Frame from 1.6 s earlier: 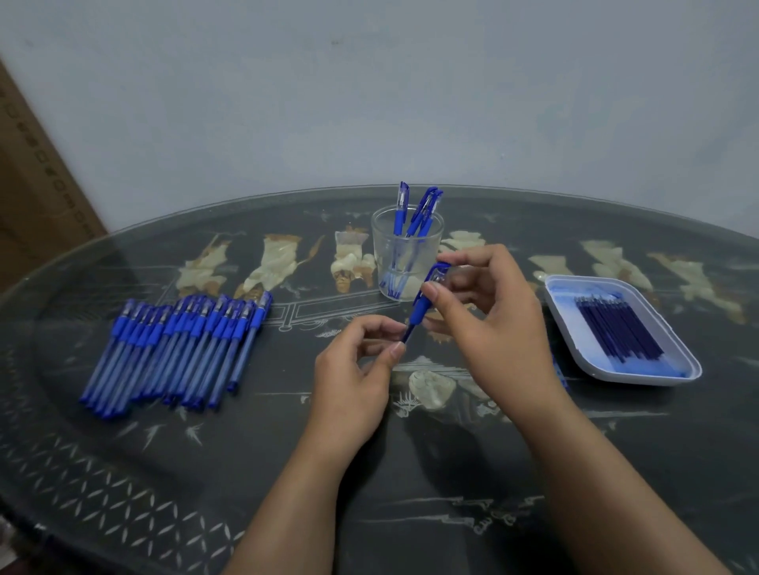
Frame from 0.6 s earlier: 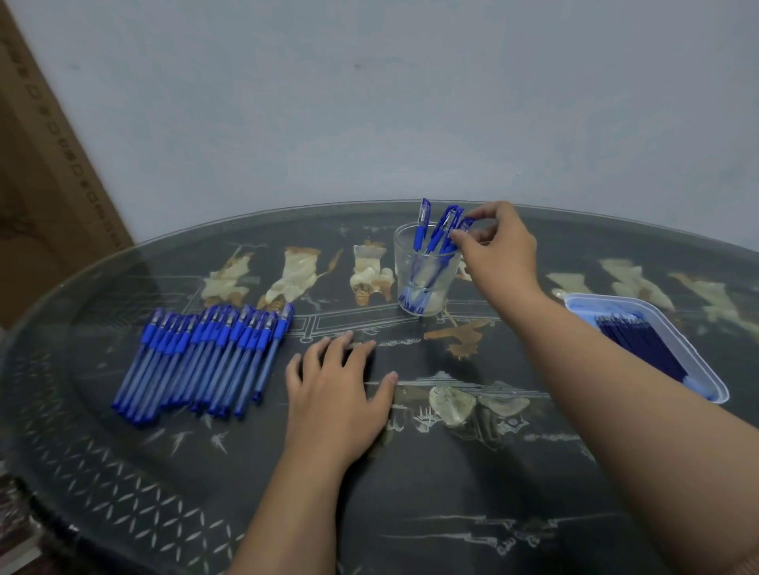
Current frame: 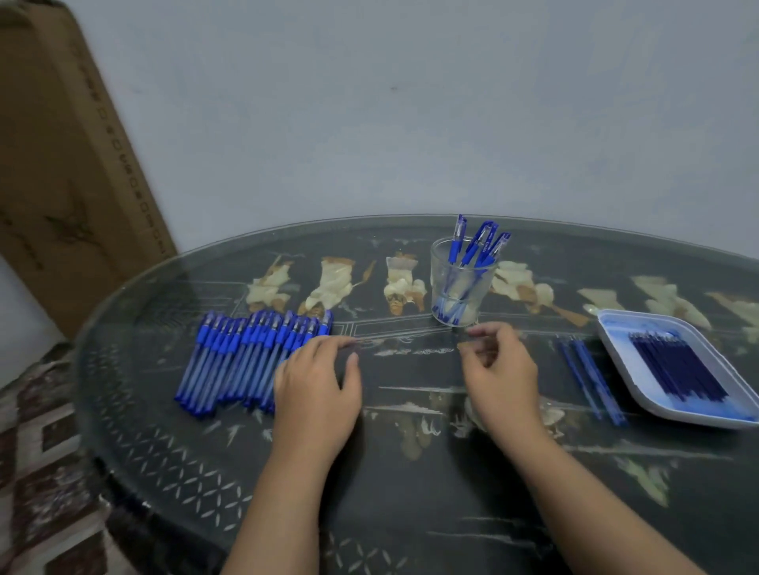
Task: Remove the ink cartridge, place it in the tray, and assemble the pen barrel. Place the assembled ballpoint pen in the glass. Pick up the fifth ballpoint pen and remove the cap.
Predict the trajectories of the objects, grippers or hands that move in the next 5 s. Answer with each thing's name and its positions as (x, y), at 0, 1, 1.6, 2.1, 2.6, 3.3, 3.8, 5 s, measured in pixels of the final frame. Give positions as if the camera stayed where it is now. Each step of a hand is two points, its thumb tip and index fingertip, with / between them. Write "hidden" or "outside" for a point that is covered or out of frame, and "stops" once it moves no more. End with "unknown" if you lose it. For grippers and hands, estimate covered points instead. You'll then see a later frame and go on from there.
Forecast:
blue ballpoint pen: (325, 326) (300, 340) (449, 383) (544, 387) (548, 382) (552, 383) stops
left hand: (353, 358)/(355, 344) (288, 377)/(287, 362) (371, 372)/(369, 343) (467, 402)/(477, 386) (475, 392)/(476, 373) (464, 375)/(481, 392) (455, 369)/(471, 395) (474, 369)/(483, 388)
right hand: (465, 352)/(464, 340) (329, 355)/(331, 358) (464, 391)/(458, 387) (527, 397)/(514, 387) (509, 389)/(497, 373) (517, 386)/(505, 372) (518, 386)/(506, 376) (516, 386)/(499, 376)

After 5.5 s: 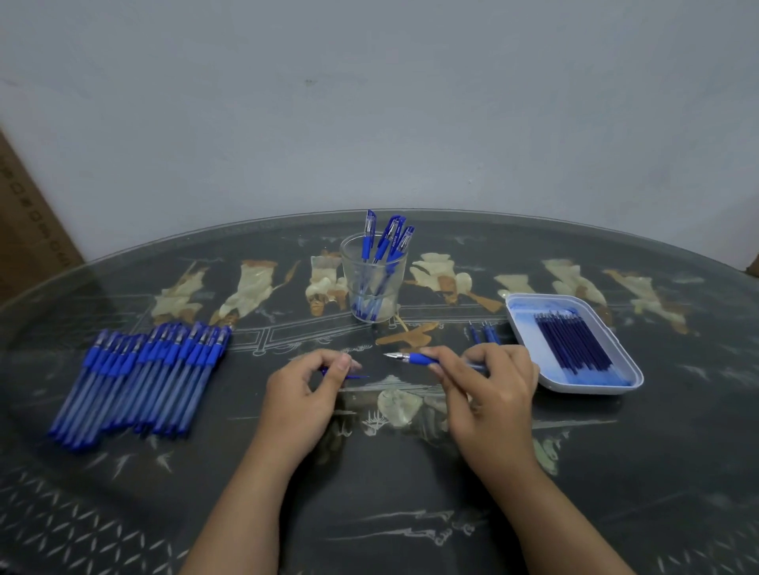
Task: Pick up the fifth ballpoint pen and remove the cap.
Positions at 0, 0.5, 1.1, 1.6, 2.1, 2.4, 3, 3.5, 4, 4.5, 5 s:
blue ballpoint pen: (429, 360) (415, 370) (407, 372) (408, 370) (412, 367) (414, 365) (424, 350) (430, 367) (438, 374) (438, 378) (422, 361)
blue pen cap: (345, 375) (372, 386) (372, 386) (372, 386) (372, 386) (372, 386) (372, 386) hidden hidden hidden hidden
silver pen tip cone: hidden hidden hidden (374, 371) (349, 356) (326, 389) (341, 390) hidden hidden hidden hidden
left hand: (347, 360)/(361, 373) (386, 389)/(379, 366) (387, 375)/(381, 373) (380, 378)/(380, 353) (351, 364)/(352, 362) (326, 395)/(337, 392) (343, 375)/(347, 352) (438, 414)/(415, 376) (426, 417)/(425, 389) (422, 421)/(423, 394) (413, 401)/(414, 380)
right hand: (439, 362)/(424, 346) (420, 373)/(411, 357) (415, 373)/(405, 358) (417, 372)/(407, 356) (420, 369)/(410, 354) (423, 367)/(411, 353) (431, 361)/(424, 344) (422, 357)/(428, 345) (467, 333)/(461, 330) (481, 328)/(494, 311) (487, 304)/(485, 275)

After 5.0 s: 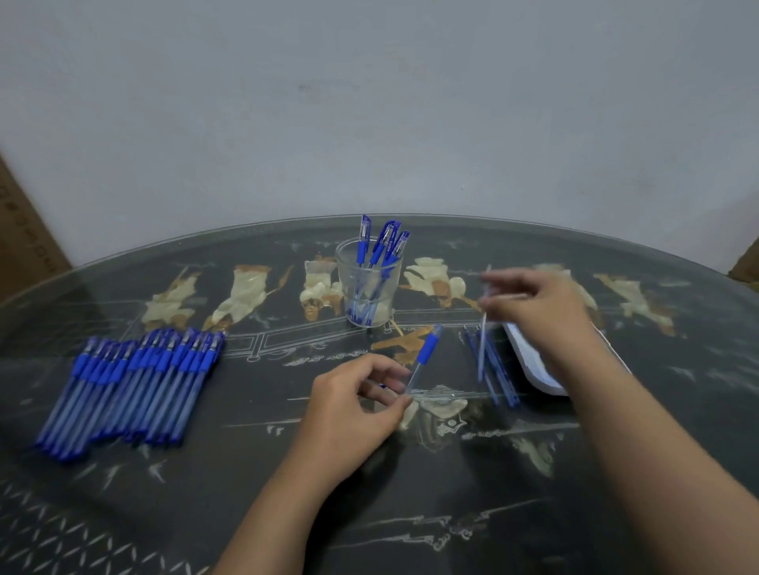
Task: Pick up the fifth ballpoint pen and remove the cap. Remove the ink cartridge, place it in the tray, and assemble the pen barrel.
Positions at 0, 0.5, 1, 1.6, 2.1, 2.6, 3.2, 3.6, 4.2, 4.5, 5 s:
blue ballpoint pen: (419, 365) (421, 364) (421, 362) (421, 362) (424, 357) (421, 351) (444, 368) (450, 379) (450, 380) (448, 381) (418, 357)
pale used ink cartridge: (483, 334) (479, 371) (481, 374) stops
dark blue ink cartridge: hidden hidden hidden hidden hidden hidden (561, 293) (544, 299) (539, 302) (521, 295) hidden
left hand: (410, 405)/(411, 385) (415, 405)/(412, 384) (414, 405)/(411, 383) (415, 406)/(412, 383) (414, 403)/(413, 380) (413, 387)/(416, 367) (427, 410)/(438, 388) (432, 413)/(442, 384) (431, 414)/(443, 392) (428, 414)/(439, 389) (411, 392)/(415, 369)
right hand: (482, 308)/(480, 279) (467, 347)/(460, 330) (472, 344)/(461, 331) (476, 342)/(463, 334) (520, 329)/(513, 323) (553, 361)/(543, 348) (527, 318)/(526, 296) (519, 314)/(524, 292) (519, 315)/(520, 293) (501, 322)/(499, 302) (454, 348)/(444, 337)

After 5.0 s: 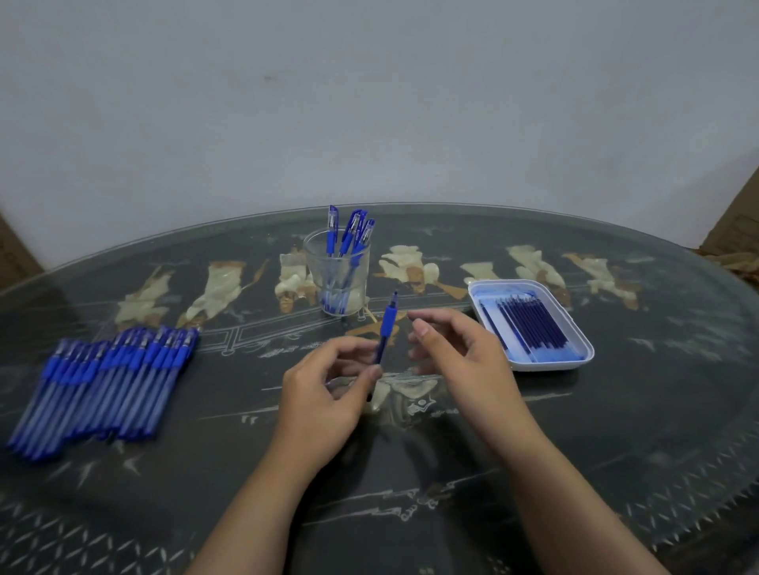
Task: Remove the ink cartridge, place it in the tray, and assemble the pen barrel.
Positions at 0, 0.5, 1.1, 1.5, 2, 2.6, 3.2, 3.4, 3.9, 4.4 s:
blue ballpoint pen: (383, 340) (283, 313) (290, 317) (341, 333) (343, 336) (346, 335) (345, 334) (346, 333) (345, 335) (300, 313)
silver pen tip cone: hidden (311, 384) (355, 333) (389, 294) (376, 314) (377, 310) hidden hidden hidden hidden
left hand: (378, 375)/(379, 353) (281, 341)/(279, 321) (282, 347)/(286, 325) (319, 356)/(335, 336) (321, 357)/(339, 338) (326, 358)/(345, 335) (326, 358)/(343, 332) (325, 357)/(343, 331) (324, 356)/(343, 333) (300, 344)/(298, 317)
right hand: (416, 330)/(406, 320) (358, 384)/(341, 365) (328, 344)/(327, 344) (399, 295)/(393, 291) (381, 309)/(380, 313) (374, 298)/(382, 290) (368, 305)/(370, 301) (368, 299)/(376, 295) (371, 305)/(371, 311) (334, 390)/(329, 334)

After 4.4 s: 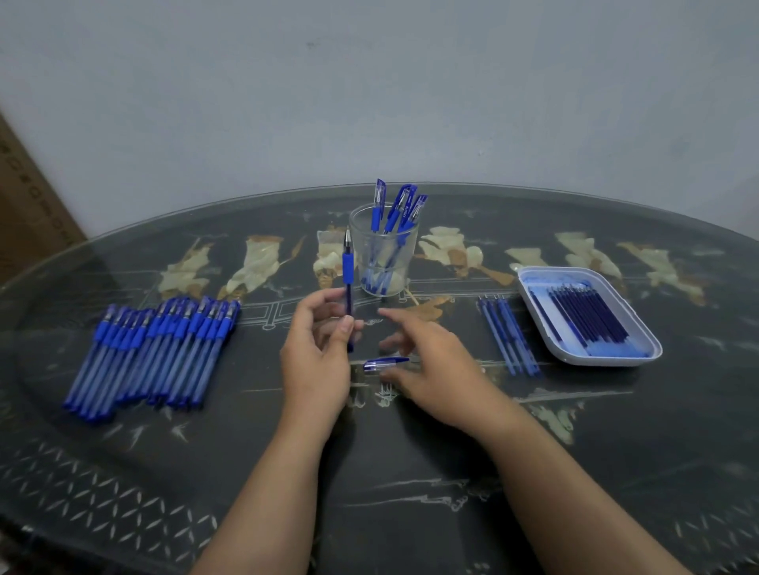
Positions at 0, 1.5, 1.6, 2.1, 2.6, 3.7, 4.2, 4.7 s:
blue ballpoint pen: (349, 290) (409, 302) (409, 301) (407, 301) (403, 302) (425, 242) (408, 216) (401, 232)
blue pen cap: (384, 363) (431, 266) (430, 265) (429, 266) (424, 266) hidden hidden hidden
left hand: (346, 322)/(348, 295) (385, 347)/(403, 318) (386, 346)/(403, 318) (382, 347)/(397, 319) (380, 348)/(393, 321) (350, 323)/(352, 304) (356, 342)/(350, 320) (353, 341)/(349, 322)
right hand: (378, 372)/(375, 314) (419, 277)/(426, 252) (418, 278)/(424, 250) (418, 281)/(424, 256) (416, 283)/(420, 261) (450, 226)/(474, 185) (438, 193)/(450, 166) (423, 233)/(425, 206)

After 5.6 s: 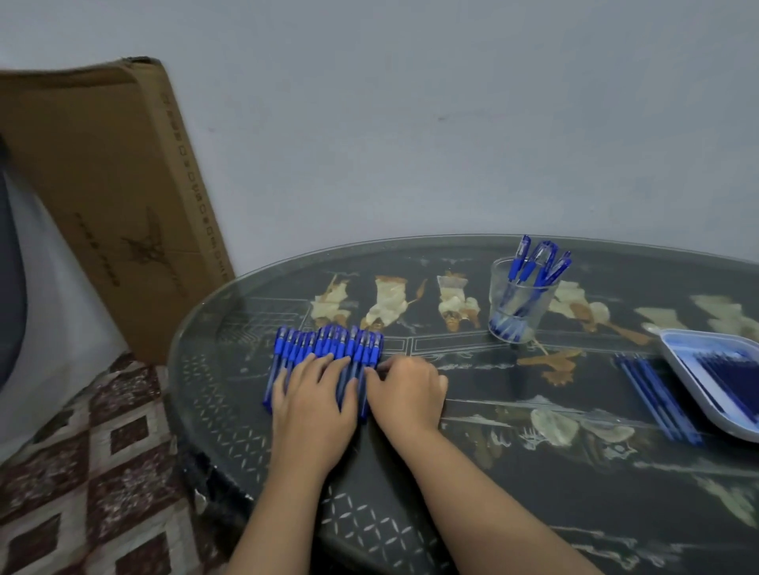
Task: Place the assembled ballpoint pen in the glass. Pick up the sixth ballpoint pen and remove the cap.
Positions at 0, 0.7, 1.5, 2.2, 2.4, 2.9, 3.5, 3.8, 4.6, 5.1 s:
blue ballpoint pen: (371, 371) (407, 341) (587, 390) (574, 391) (571, 393) (574, 400) (571, 401) (585, 391) (574, 397) (576, 392)
blue pen cap: hidden hidden hidden hidden hidden hidden (542, 401) (465, 380) hidden hidden
left hand: (351, 380)/(344, 361) (351, 382)/(345, 363) (525, 375)/(534, 357) (534, 401)/(544, 382) (529, 399)/(540, 385) (533, 390)/(547, 413) (529, 385)/(548, 395) (457, 363)/(476, 374) (556, 396)/(551, 378) (543, 392)/(545, 386)
right hand: (370, 363)/(381, 367) (411, 354)/(411, 360) (604, 400)/(598, 395) (577, 391)/(562, 376) (571, 396)/(560, 380) (572, 399)/(566, 383) (569, 400)/(561, 383) (584, 392)/(581, 377) (567, 399)/(557, 385) (572, 393)/(562, 380)

